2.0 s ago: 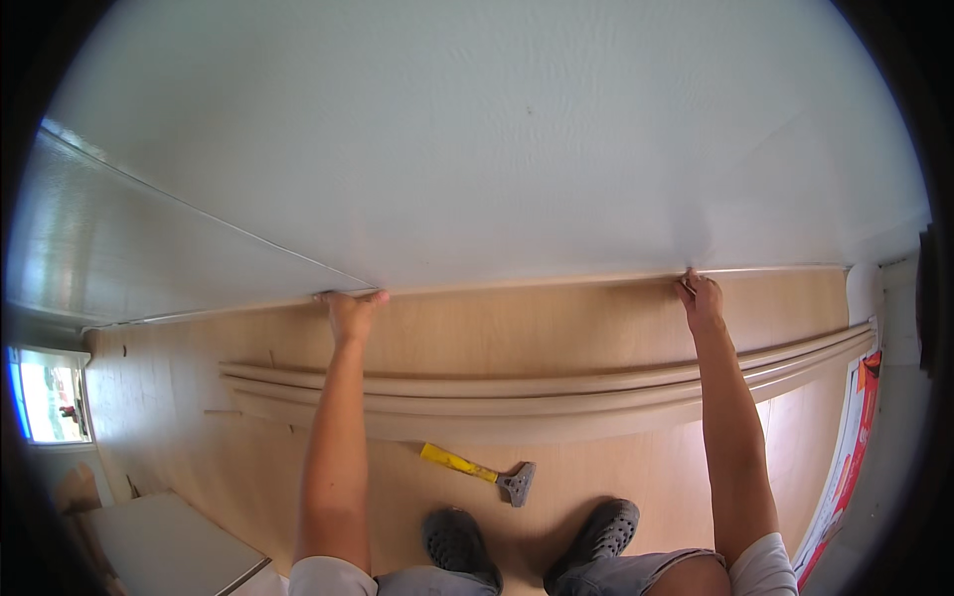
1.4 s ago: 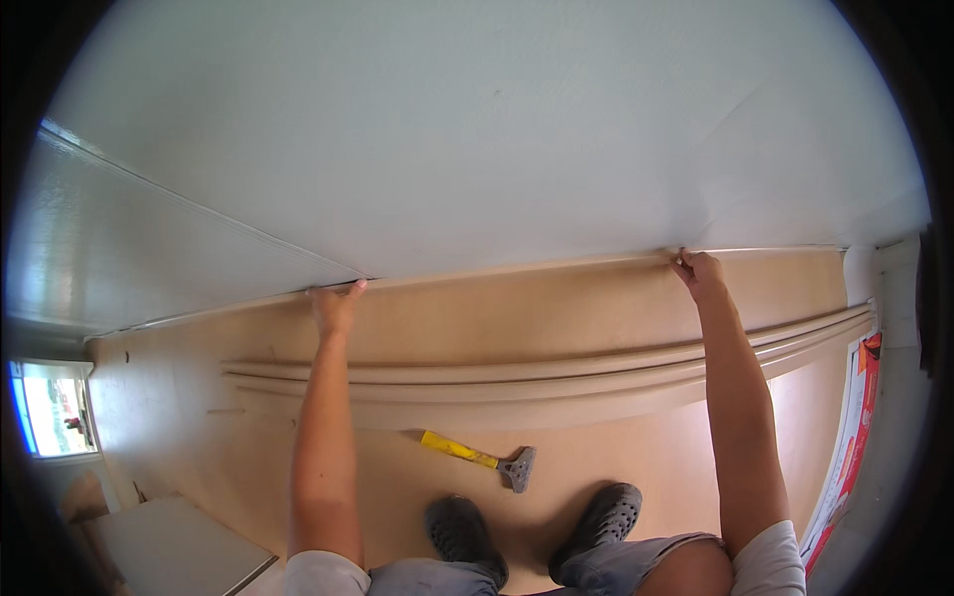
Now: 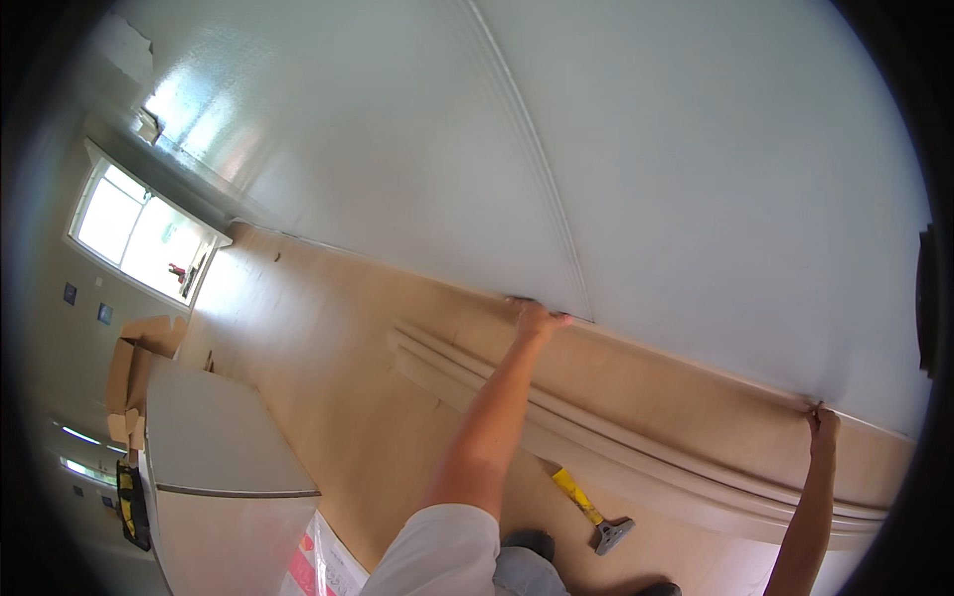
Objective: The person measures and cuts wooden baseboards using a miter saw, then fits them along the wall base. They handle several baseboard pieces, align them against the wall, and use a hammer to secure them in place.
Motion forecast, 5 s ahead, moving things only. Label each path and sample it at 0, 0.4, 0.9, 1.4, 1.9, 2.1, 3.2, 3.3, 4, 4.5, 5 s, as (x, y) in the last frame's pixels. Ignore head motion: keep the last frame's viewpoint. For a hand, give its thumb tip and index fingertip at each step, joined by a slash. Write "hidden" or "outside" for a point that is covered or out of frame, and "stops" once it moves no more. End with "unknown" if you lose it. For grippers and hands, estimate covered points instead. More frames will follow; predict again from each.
light wooden baseboard: (701, 365) (698, 350) (725, 390) (715, 415) (735, 506) (696, 555) (557, 523) (557, 518) (571, 530) (733, 584) (733, 584)
yellow-handled scraper: (590, 511) (590, 511) (590, 511) (590, 511) (590, 511) (590, 511) (574, 491) (580, 495) (613, 547) (664, 556) outside
left hand: (572, 322)/(536, 289) (568, 317)/(536, 279) (563, 343)/(571, 326) (529, 371)/(545, 359) (479, 414)/(478, 402) (486, 469)/(481, 454) (513, 509)/(511, 498) (515, 509)/(512, 498) (527, 513)/(524, 502) (565, 474)/(577, 449) (584, 466)/(615, 420)
right hand: (822, 405)/(820, 406) (811, 406)/(809, 406) (802, 416)/(798, 420) (796, 453)/(809, 433) (723, 521)/(746, 509) (691, 560)/(712, 551) (586, 507)/(588, 489) (592, 506)/(593, 492) (609, 550)/(609, 530) (667, 569)/(676, 556) outside

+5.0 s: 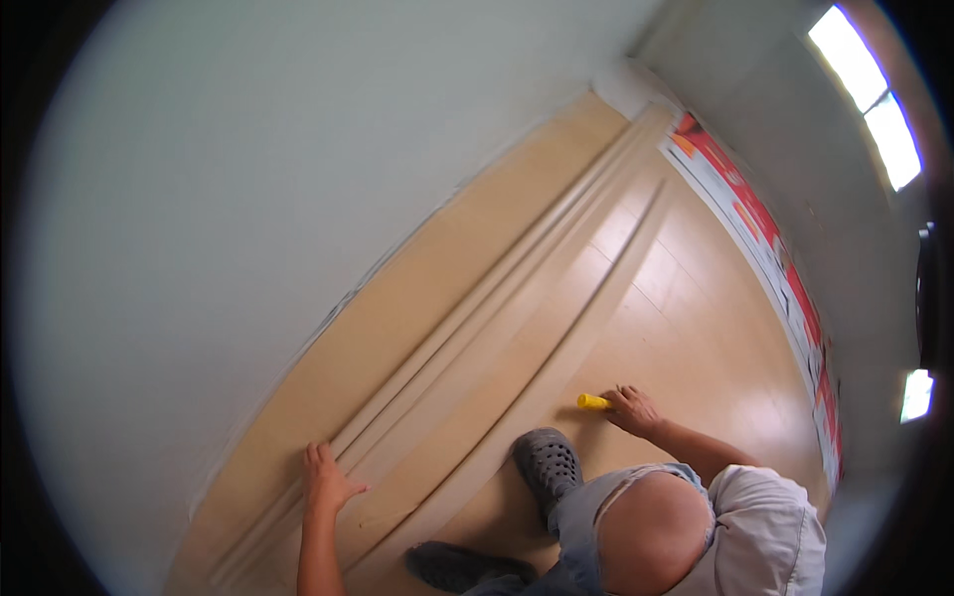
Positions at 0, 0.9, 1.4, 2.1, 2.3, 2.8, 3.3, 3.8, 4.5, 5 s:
bundle of wooden baseboards: (474, 328) (523, 320) (520, 351) (473, 249) (475, 263) (537, 305) (534, 324) (472, 270) (490, 284) (488, 274)
white foam sheet: (620, 89) (620, 89) (620, 89) (667, 103) (661, 102) (678, 95) (689, 103) (666, 94) (677, 102) (663, 115)
left hand: (364, 486)/(325, 445) (369, 501)/(346, 481) (328, 545)/(301, 525) (329, 455)/(295, 430) (349, 457)/(320, 432) (352, 461)/(335, 436) (328, 503)/(300, 472) (316, 465)/(292, 435) (347, 477)/(317, 436) (361, 468)/(335, 433)
right hand: (607, 413)/(608, 395) (536, 308)/(523, 295) (519, 374)/(500, 359) (500, 232)/(488, 217) (506, 243)/(491, 229) (564, 284)/(550, 267) (565, 288)/(552, 273) (512, 243)/(491, 227) (531, 263)/(518, 240) (574, 334)/(575, 315)

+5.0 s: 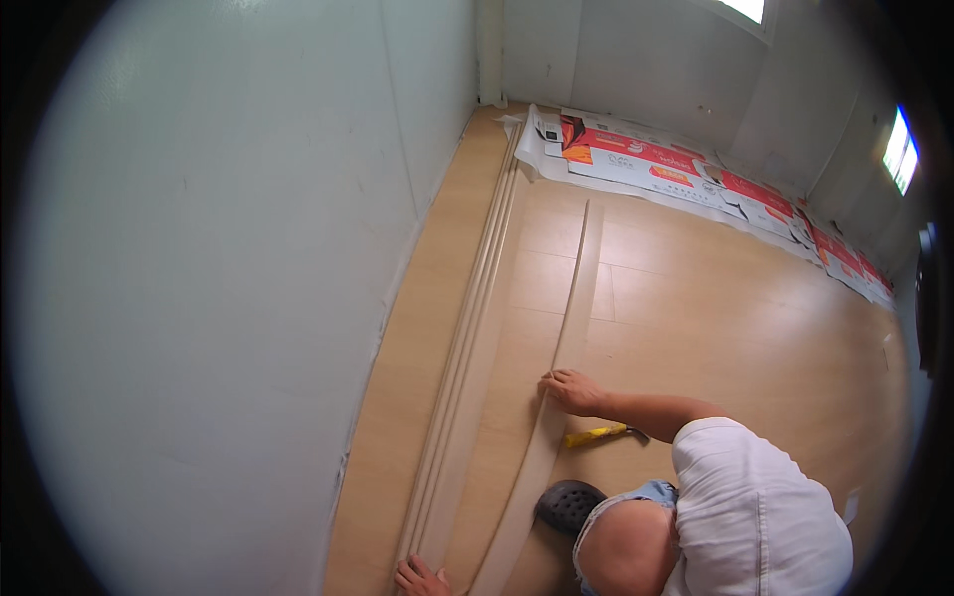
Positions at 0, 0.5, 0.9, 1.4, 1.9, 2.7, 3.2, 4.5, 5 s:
light wooden baseboard: hidden (473, 375) (436, 335) (401, 335) (390, 322) (381, 314) (383, 309) (375, 331) (365, 398)
left hand: (443, 572)/(411, 557) (412, 586)/(403, 579) (386, 561)/(375, 553) (378, 496)/(365, 488) (356, 475)/(344, 459) (356, 437)/(350, 417) (369, 415)/(363, 394) (347, 414)/(364, 425) (344, 476)/(358, 479)
right hand: (549, 397)/(542, 382) (487, 323)/(491, 315) (445, 289)/(449, 284) (500, 311)/(503, 294) stops

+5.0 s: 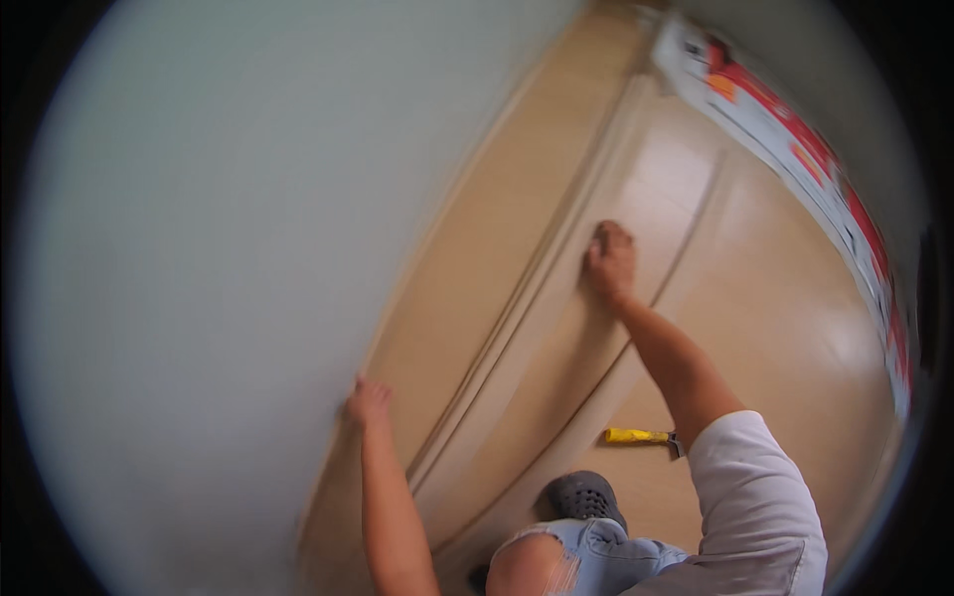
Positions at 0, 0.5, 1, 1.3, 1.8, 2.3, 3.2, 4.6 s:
light wooden baseboard: (584, 425) (584, 425) (584, 425) (495, 498) (584, 401) (576, 399) outside hidden
yellow-handled scraper: (647, 437) (647, 437) (647, 437) (647, 437) (647, 439) (686, 423) (698, 437) (698, 437)
light wooden baseboard: (402, 283) (546, 72) stops
left hand: (355, 369)/(371, 372) (381, 407)/(374, 418) (427, 555)/(422, 547) (450, 546)/(437, 528) (438, 516)/(424, 504) (427, 501)/(416, 492) outside unknown
right hand: (596, 245)/(605, 224) (624, 215)/(632, 195) (614, 338)/(603, 323) (656, 402)/(661, 375) (657, 433)/(662, 415) (669, 427)/(678, 406) outside unknown

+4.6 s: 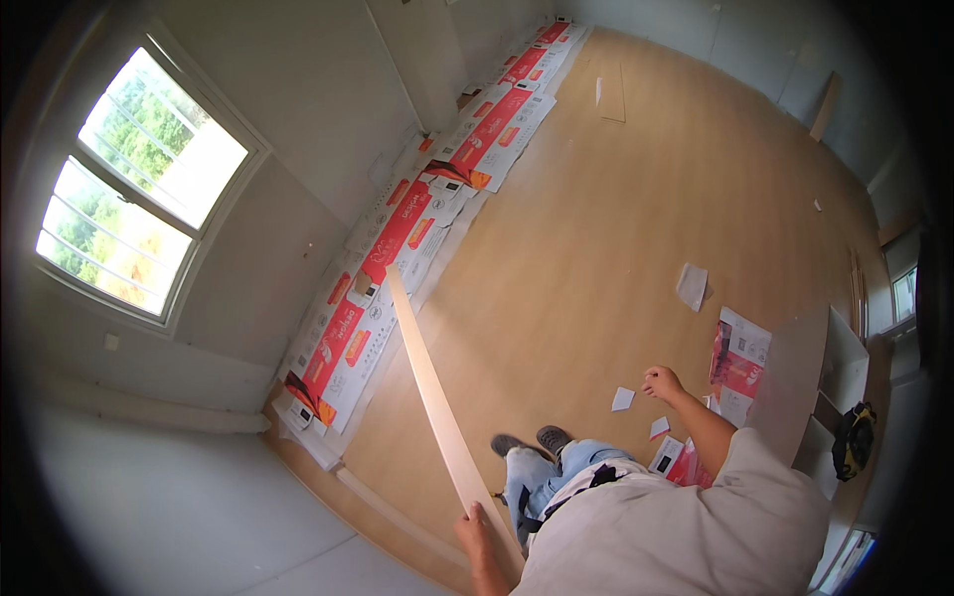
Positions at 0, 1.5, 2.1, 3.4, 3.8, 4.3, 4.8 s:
light wooden baseboard: (462, 469) (464, 312) (457, 291) (377, 204) (367, 192) (369, 177) (360, 158)
left hand: (473, 503)/(482, 517) (462, 355)/(470, 368) (453, 332)/(456, 345) (372, 234)/(371, 243) (360, 222)/(362, 233) (370, 205)/(370, 220) (374, 178)/(365, 192)
right hand: (645, 378)/(642, 378) (454, 307)/(460, 283) (455, 288)/(467, 267) (495, 180)/(500, 182) (473, 164)/(476, 166) (469, 175)/(472, 174) (410, 163)/(412, 167)

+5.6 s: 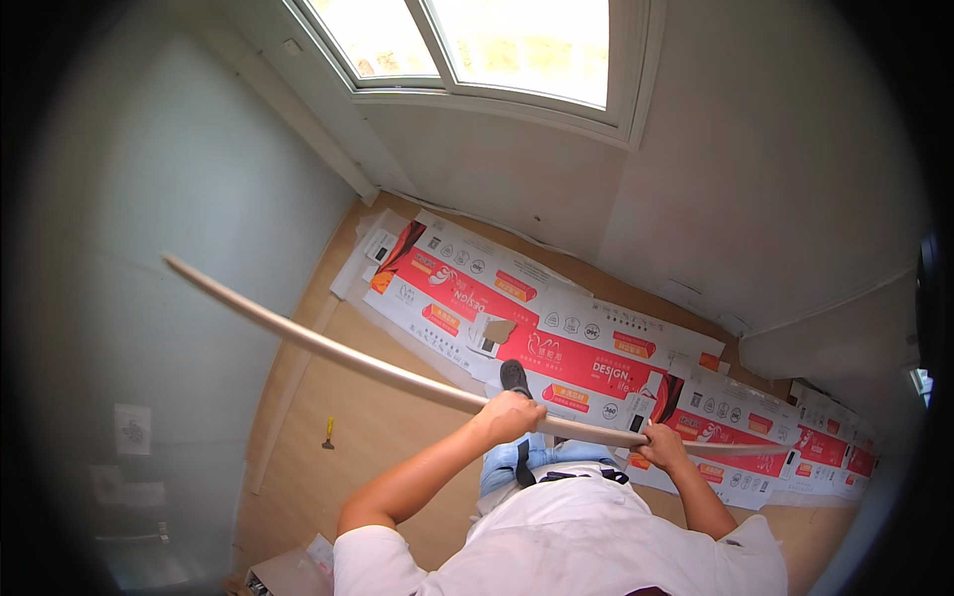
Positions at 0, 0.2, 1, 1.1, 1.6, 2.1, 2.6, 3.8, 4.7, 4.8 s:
light wooden baseboard: (544, 425) (550, 388) (532, 319) (540, 316) (618, 333) (666, 321) (653, 286) (606, 334) (533, 302) (531, 304)
left hand: (532, 425)/(533, 418) (534, 384)/(537, 376) (494, 291)/(492, 290) (497, 293)/(497, 289) (439, 407)/(440, 411) (441, 332)/(442, 335) (454, 328)/(454, 333) (473, 375)/(471, 377) (494, 287)/(500, 286) (494, 292)/(499, 289)
right hand: (633, 450)/(645, 441) (641, 435)/(650, 426) (632, 393)/(641, 386) (625, 377)/(634, 371) (617, 337)/(625, 333) (608, 293)/(610, 293) (600, 261)/(600, 263) (614, 335)/(625, 340) (617, 322)/(632, 331) (608, 324)/(623, 331)

